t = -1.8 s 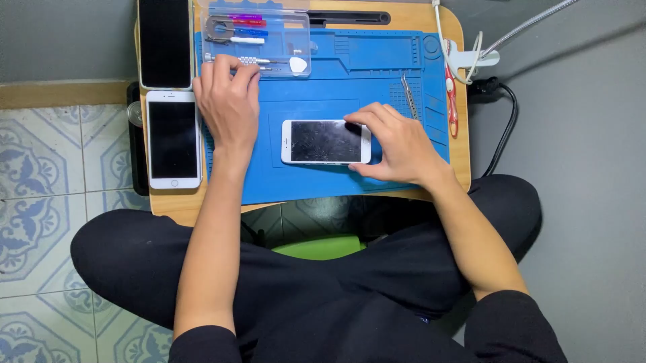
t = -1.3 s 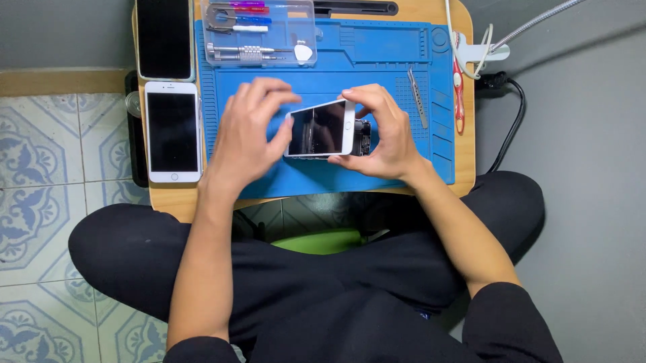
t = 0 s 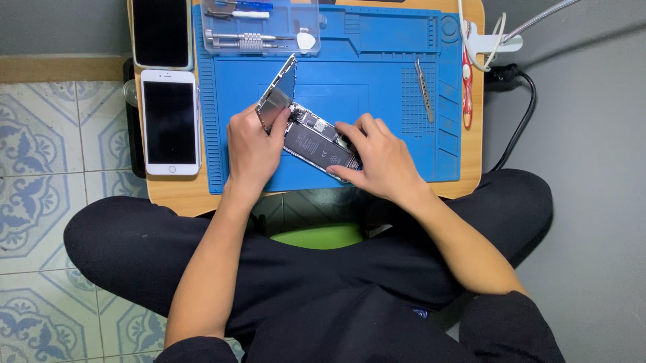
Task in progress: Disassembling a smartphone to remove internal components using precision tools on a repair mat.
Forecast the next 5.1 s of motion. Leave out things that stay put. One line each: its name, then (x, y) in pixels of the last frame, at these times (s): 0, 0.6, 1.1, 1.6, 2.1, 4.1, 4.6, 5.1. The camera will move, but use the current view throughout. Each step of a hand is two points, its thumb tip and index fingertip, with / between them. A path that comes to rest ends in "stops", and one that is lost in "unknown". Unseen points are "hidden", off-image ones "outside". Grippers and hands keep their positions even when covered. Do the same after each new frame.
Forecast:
white phone display assembly: (278, 93) (304, 81) (291, 83) (236, 73) (171, 64) (277, 55) (268, 51) (265, 53)
phone body with battery: (321, 142) (321, 138) (320, 136) (313, 133) (282, 122) (244, 112) stops
left hand: (286, 106)/(282, 125) (302, 89)/(301, 102) (303, 90)/(299, 99) (284, 84)/(276, 76) (223, 75)/(202, 69) (298, 73)/(297, 79) (288, 74)/(281, 97) (291, 75)/(292, 81)
right hand: (333, 170)/(338, 128) (332, 157)/(333, 124) (325, 157)/(328, 122) (317, 182)/(326, 129) (277, 180)/(295, 130) unknown

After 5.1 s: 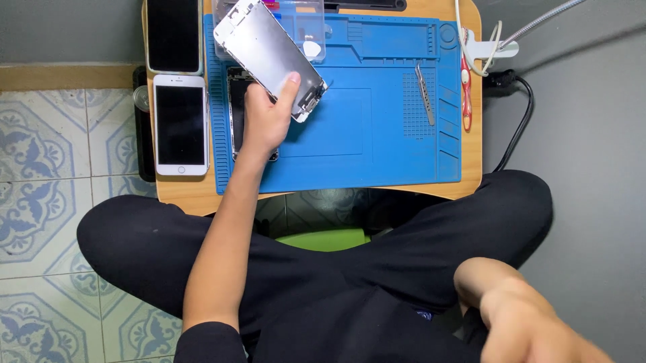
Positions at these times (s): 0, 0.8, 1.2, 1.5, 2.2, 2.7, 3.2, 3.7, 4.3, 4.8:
white phone display assembly: (270, 58) (295, 99) (305, 102) (303, 101) (287, 95) (289, 93) (288, 93) (286, 94) (284, 96) (358, 135)
left hand: (295, 79)/(296, 85) (327, 120)/(328, 113) (338, 127)/(334, 112) (336, 127)/(333, 110) (344, 140)/(324, 106) (343, 149)/(327, 106) (344, 142)/(324, 104) (342, 139)/(319, 103) (325, 120)/(317, 103) (321, 122)/(315, 94)

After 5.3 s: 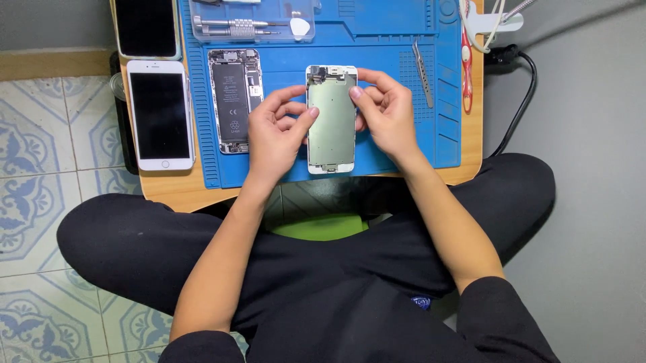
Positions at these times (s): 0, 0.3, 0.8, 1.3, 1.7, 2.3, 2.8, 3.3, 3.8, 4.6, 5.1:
metal tweezers: (423, 75) (423, 75) (423, 75) (420, 55) (436, 53) (432, 66) (427, 83) stops
blue-handled screwdriver: outside outside outside outside outside outside outside outside (361, 63) (332, 66) (329, 66)
left hand: (314, 110)/(305, 89) (319, 113)/(306, 80) (333, 123)/(321, 91) (345, 148)/(323, 93) (347, 144)/(328, 92) (347, 142)/(328, 91) (347, 142)/(326, 99) (347, 141)/(328, 97) (347, 142)/(329, 91) (347, 142)/(325, 88) (347, 141)/(326, 86)
right hand: (353, 89)/(349, 74) (345, 94)/(342, 81) (349, 92)/(348, 83) (418, 62)/(419, 62) (438, 60)/(434, 59) (431, 48)/(427, 46) (274, 6)/(269, 1) outside (365, 53)/(366, 42) (328, 72)/(338, 46) (325, 74)/(335, 49)

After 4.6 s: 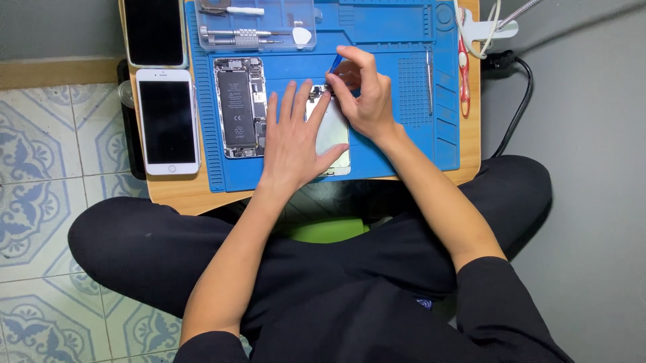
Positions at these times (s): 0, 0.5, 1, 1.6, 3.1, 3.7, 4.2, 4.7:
blue-handled screwdriver: (334, 69) (331, 69) (329, 74) (322, 77) (327, 74) (325, 73) (327, 71) (330, 71)
right hand: (330, 75)/(340, 50) (327, 77)/(337, 53) (324, 73)/(330, 72) (327, 75)/(322, 67) (328, 74)/(324, 59) (327, 75)/(325, 54) stops

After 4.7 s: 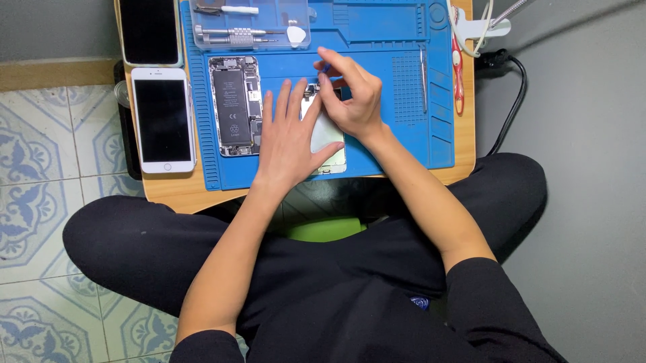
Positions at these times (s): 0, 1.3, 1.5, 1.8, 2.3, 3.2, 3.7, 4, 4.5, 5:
metal tweezers: (423, 82) (423, 82) (423, 82) (423, 82) (423, 82) (423, 82) (424, 71) (424, 65) (420, 76) (402, 70)
blue-handled screwdriver: (323, 69) (347, 63) (342, 68) (341, 69) (345, 67) outside outside stops
left hand: (344, 141)/(323, 87) (329, 115)/(316, 88) (316, 103)/(313, 96) (316, 102)/(312, 100) (312, 102)/(312, 107) (312, 101)/(311, 104) (313, 103)/(316, 102) (319, 106)/(323, 105) stops
right hand: (320, 73)/(320, 50) (338, 63)/(358, 33) (331, 69)/(351, 41) (330, 71)/(350, 45) (345, 56)/(356, 47) outside (374, 28)/(380, 29) (423, 75)/(433, 73) (422, 66)/(427, 52) (386, 76)/(384, 75)

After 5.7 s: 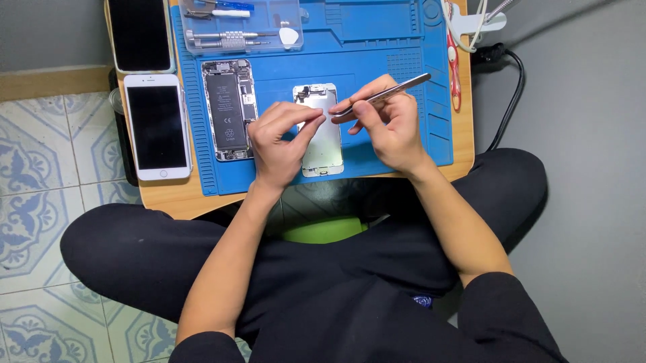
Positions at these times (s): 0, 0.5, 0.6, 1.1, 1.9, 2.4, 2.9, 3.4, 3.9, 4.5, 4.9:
metal tweezers: (384, 95) (377, 98) (377, 99) (375, 97) (374, 98) (393, 69) (381, 39) (376, 37) (395, 37) (420, 65) (423, 69)
tiny screw: (327, 115) (329, 120) (330, 122) (332, 123) (332, 126) (351, 75) (346, 42) (344, 43) hidden hidden hidden
left hand: (321, 112)/(325, 110) (326, 118)/(329, 117) (325, 118)/(329, 118) (327, 120)/(331, 121) (329, 121)/(331, 121) (328, 124)/(317, 100) (330, 133)/(316, 98) (330, 133)/(316, 98) (329, 130)/(316, 98) (331, 127)/(317, 93) (332, 126)/(316, 93)
right hand: (356, 102)/(354, 103) (345, 109)/(343, 111) (347, 109)/(343, 112) (347, 109)/(343, 113) (347, 110)/(343, 112) (369, 68)/(364, 79) (363, 40)/(362, 41) (357, 39)/(357, 41) (374, 38)/(374, 45) (421, 69)/(418, 53) (421, 71)/(420, 54)

